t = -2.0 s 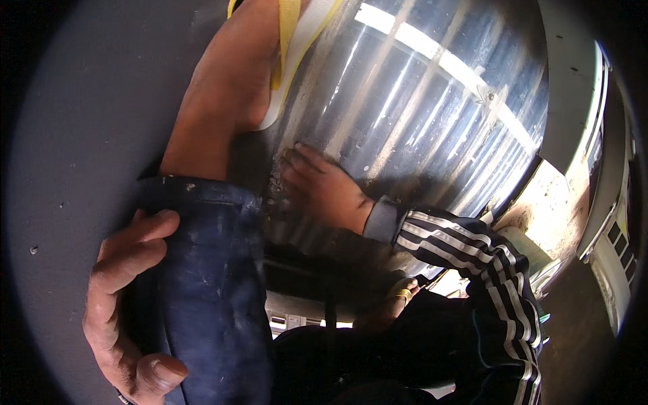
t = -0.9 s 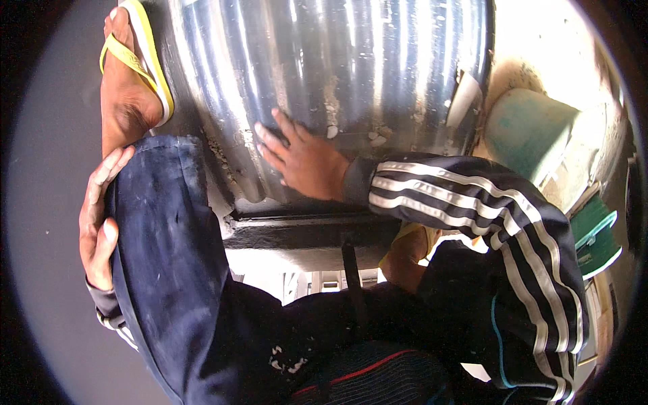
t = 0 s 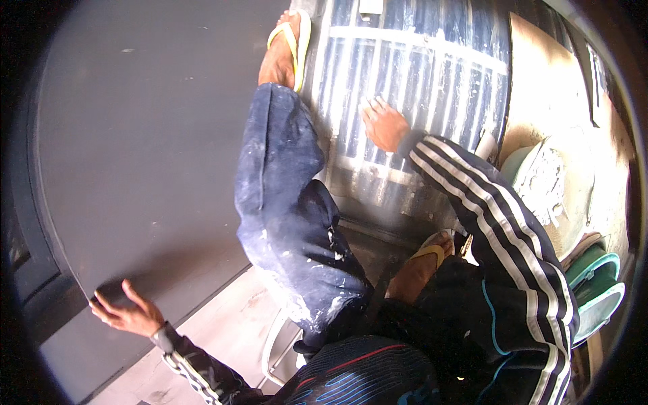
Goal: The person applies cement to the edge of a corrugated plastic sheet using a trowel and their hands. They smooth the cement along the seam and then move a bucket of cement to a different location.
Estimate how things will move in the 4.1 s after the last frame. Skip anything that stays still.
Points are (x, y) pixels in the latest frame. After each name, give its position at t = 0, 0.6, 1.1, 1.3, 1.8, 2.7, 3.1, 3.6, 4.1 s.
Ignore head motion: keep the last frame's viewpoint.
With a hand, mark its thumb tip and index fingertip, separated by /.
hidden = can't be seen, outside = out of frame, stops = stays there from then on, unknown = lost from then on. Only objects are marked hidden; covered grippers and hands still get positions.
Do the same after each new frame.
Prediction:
metal trowel with wooden handle: hidden hidden hidden hidden (500, 265) (500, 265) (500, 265) (505, 279) (471, 287)
left hand: (123, 282)/(94, 293) (127, 252)/(89, 271) (265, 225)/(226, 212) (348, 239)/(335, 211) (356, 237)/(349, 215) (360, 240)/(360, 226) stops
right hand: (368, 130)/(363, 110) (389, 125)/(392, 103) (383, 171)/(381, 143) (395, 173)/(387, 153) (390, 169)/(389, 172) (440, 211)/(438, 193) (443, 287)/(442, 269) (495, 293)/(508, 283) (488, 325)/(496, 305)

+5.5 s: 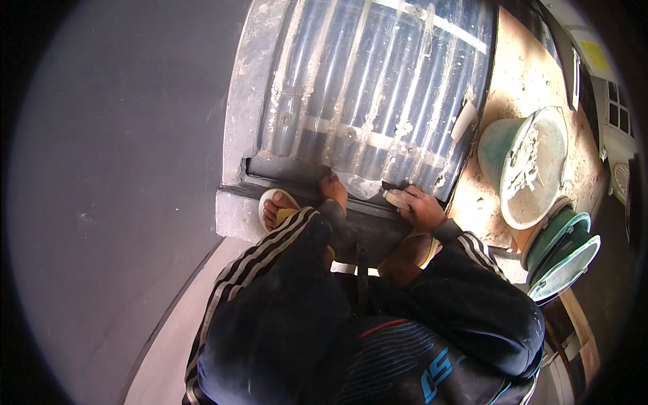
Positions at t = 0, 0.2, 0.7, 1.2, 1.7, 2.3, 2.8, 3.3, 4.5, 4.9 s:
metal trowel with wooden handle: (375, 190) (377, 189) (362, 188) (373, 184) (398, 198) (440, 87) (434, 90) stops
left hand: (338, 177)/(333, 174) (333, 195)/(332, 187) (290, 177)/(295, 175) (328, 163)/(340, 153) (339, 162)/(348, 159) (337, 169)/(343, 165) (337, 168)/(340, 158) (336, 167)/(345, 153) (337, 169)/(346, 156) (345, 175)/(350, 166)
right hand: (404, 210)/(394, 194) (406, 210)/(396, 195) (400, 203)/(393, 184) (407, 196)/(402, 179) (437, 204)/(426, 189) (451, 125)/(459, 112) (429, 121)/(430, 106) (362, 168)/(360, 148) (381, 164)/(367, 142) (415, 127)/(413, 111)

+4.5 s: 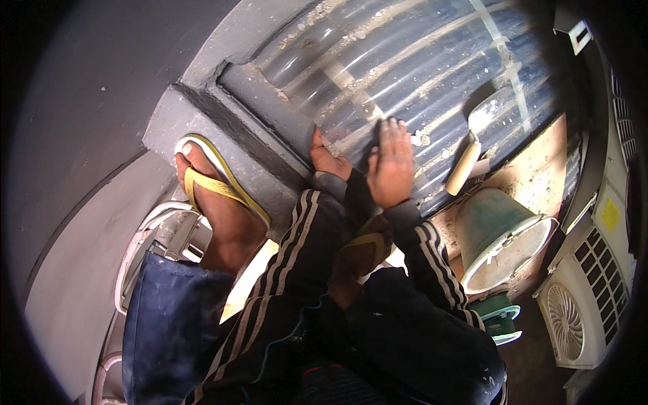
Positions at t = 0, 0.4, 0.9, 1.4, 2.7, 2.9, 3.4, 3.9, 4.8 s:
metal trowel with wooden handle: (475, 133) (475, 133) (475, 133) (475, 133) (501, 137) (505, 145) stops
handful of gray cement chips: hidden (334, 154) (352, 177) (359, 180) (357, 178) (356, 180) (355, 179) (352, 174) hidden
left hand: (312, 130)/(330, 121) (317, 141)/(327, 134) (341, 159)/(351, 150) (338, 158)/(352, 151) (339, 159)/(350, 153) (340, 161)/(352, 153) (343, 157)/(358, 148) (342, 156)/(359, 149) (337, 152)/(354, 141)
right hand: (374, 157)/(377, 125) (434, 144)/(442, 127) (403, 151)/(411, 136) (441, 122)/(454, 108) (485, 148)/(496, 139) (490, 149)/(501, 143) (410, 149)/(414, 141) (368, 190)/(373, 164) (358, 155)/(359, 135)

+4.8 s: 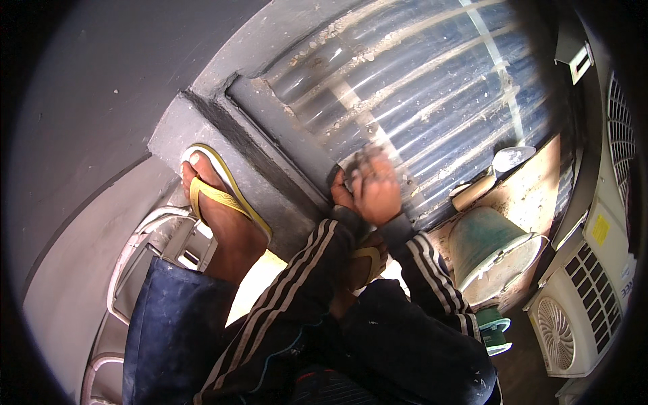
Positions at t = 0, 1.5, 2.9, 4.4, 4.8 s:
handful of gray cement chips: hidden (324, 155) (310, 139) (292, 118) (294, 117)
left hand: (339, 168)/(356, 159) (307, 142)/(315, 135) (288, 128)/(294, 120) (277, 102)/(290, 94) (275, 104)/(282, 91)
right hand: (360, 174)/(362, 154) (410, 76)/(422, 66) (426, 23)/(434, 16) (346, 83)/(354, 68) (360, 22)/(377, 5)

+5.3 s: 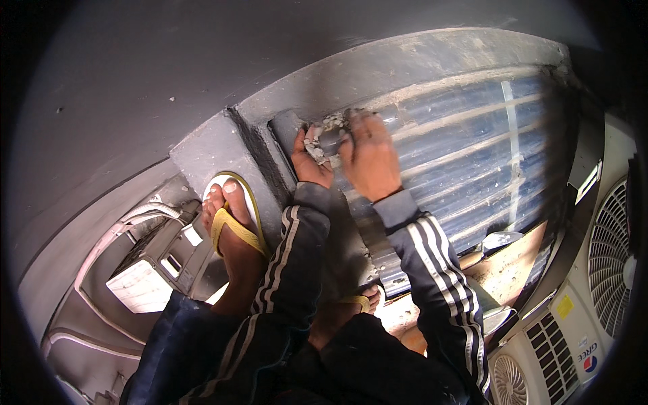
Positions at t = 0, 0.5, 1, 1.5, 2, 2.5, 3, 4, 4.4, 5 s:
handful of gray cement chips: (319, 143) (305, 134) (301, 135) (307, 134) (307, 140) (306, 146) (292, 166) hidden hidden hidden
left hand: (299, 134)/(310, 122) (294, 120)/(305, 115) (291, 124)/(302, 124) (297, 119)/(310, 113) (287, 124)/(296, 117) (286, 132)/(299, 121) (273, 154)/(278, 141) (472, 358)/(478, 347) (382, 190)/(388, 185) (291, 135)/(309, 132)
right hand: (354, 135)/(364, 109) (316, 160)/(323, 130) (308, 162)/(315, 139) (320, 162)/(321, 143) (383, 109)/(397, 94) (380, 179)/(382, 162) (397, 221)/(398, 210) (386, 273)/(395, 264) (430, 245)/(434, 233) (342, 166)/(360, 141)

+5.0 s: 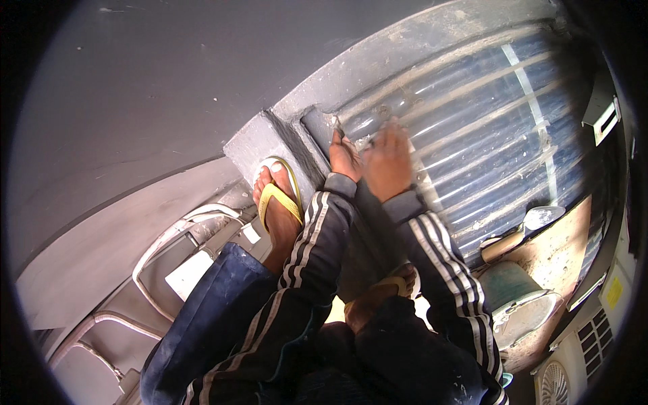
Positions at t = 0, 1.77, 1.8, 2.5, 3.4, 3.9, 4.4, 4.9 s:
metal trowel with wooden handle: (528, 226) (528, 226) (528, 226) (528, 226) (528, 226) (524, 220) (532, 233) (582, 313)
pale green bucket of cement rubble: (517, 306) (517, 306) (517, 306) (517, 306) (520, 318) stops
left hand: (325, 134)/(340, 130) (522, 337)/(515, 338) (516, 348)/(511, 345) (483, 262)/(478, 250) (471, 261)/(468, 248) (485, 251)/(488, 225) (515, 229)/(510, 211) (558, 318)/(561, 295)
right hand: (363, 149)/(375, 125) (415, 256)/(420, 244) (416, 257)/(421, 245) (459, 354)/(463, 324) (476, 326)/(478, 318) (464, 334)/(466, 322) (385, 337)/(386, 331) (405, 300)/(427, 309)

